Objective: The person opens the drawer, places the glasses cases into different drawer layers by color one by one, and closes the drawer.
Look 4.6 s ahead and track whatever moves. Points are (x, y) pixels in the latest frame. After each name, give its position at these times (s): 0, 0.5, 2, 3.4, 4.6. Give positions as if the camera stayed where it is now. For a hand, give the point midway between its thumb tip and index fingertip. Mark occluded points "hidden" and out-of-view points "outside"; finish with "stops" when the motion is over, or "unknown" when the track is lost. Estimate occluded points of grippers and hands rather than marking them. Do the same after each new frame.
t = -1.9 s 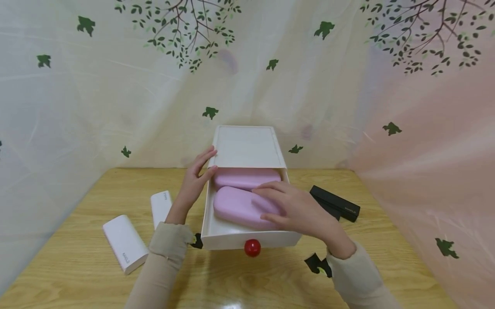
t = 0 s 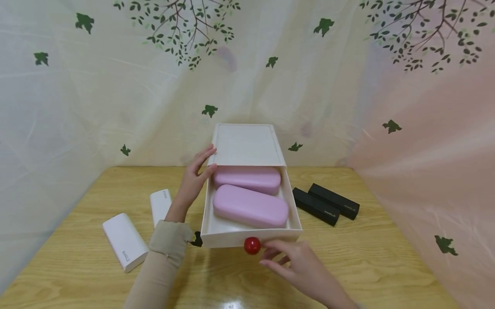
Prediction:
white drawer with red knob: (252, 239) (252, 238) (252, 231) (250, 206) (248, 185)
right hand: (259, 258) (253, 254) (251, 244) (249, 216) (247, 194)

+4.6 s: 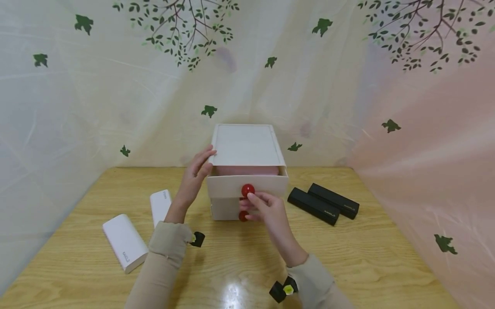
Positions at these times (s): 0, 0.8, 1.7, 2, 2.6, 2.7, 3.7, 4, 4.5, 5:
white drawer with red knob: (235, 201) (235, 201) (235, 201) (235, 201) (235, 201) (243, 196) (244, 197) (244, 200) (244, 207) (245, 214)
right hand: (247, 194) (247, 185) (246, 182) (247, 185) (250, 195) (249, 198) (243, 203) (244, 207) (245, 218) (247, 226)

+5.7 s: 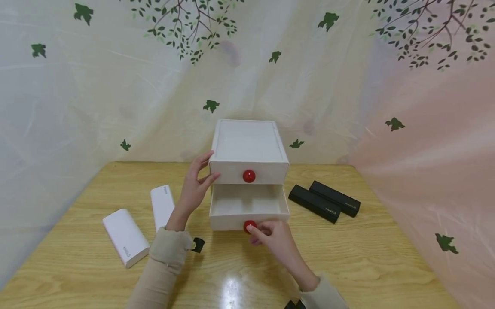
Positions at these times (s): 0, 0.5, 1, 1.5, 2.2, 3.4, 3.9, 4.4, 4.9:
white drawer with red knob: (249, 219) (250, 226) (252, 233) (252, 237) stops
right hand: (249, 230) (251, 240) (252, 251) (252, 262) (250, 274) (275, 268) (290, 265) (295, 259) (313, 234)

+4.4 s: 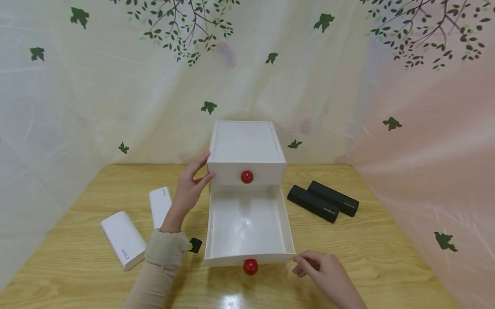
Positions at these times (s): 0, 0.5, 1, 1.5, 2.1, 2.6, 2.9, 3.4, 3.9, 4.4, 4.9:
black rectangular power bank: (312, 204) (312, 204) (312, 204) (311, 202) (310, 205) (310, 205) (310, 205) (310, 200) (310, 196) (309, 199) (278, 205)
right hand: (294, 260) (311, 235) (317, 210) (314, 201) (313, 205) (311, 207) (311, 206) (315, 204) (317, 201) (316, 204) (284, 209)

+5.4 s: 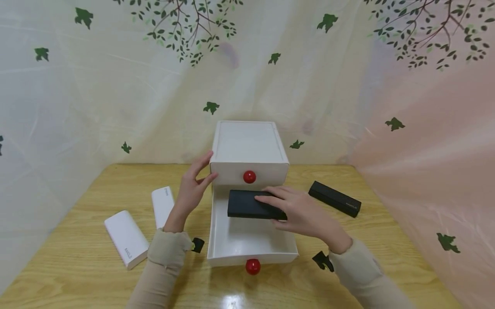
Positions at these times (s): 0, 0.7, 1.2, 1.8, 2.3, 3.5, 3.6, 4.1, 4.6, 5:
black rectangular power bank: (258, 204) (246, 209) (248, 207) (248, 200) stops
right hand: (265, 210) (251, 215) (251, 210) (253, 202) (259, 203) (307, 201) (311, 200) (324, 198) (329, 197) (328, 197)

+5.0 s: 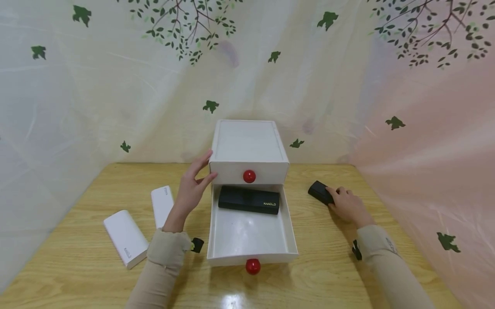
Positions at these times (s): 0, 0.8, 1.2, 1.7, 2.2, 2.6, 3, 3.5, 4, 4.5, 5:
black rectangular power bank: (328, 197) (328, 197) (326, 192) (324, 191) (321, 193) (311, 199) (295, 208) (273, 220) (262, 223) (256, 225) (247, 225)
right hand: (328, 196) (329, 198) (328, 195) (326, 194) (327, 198) (317, 205) (300, 215) (279, 225) (267, 228) (259, 230) (251, 229)

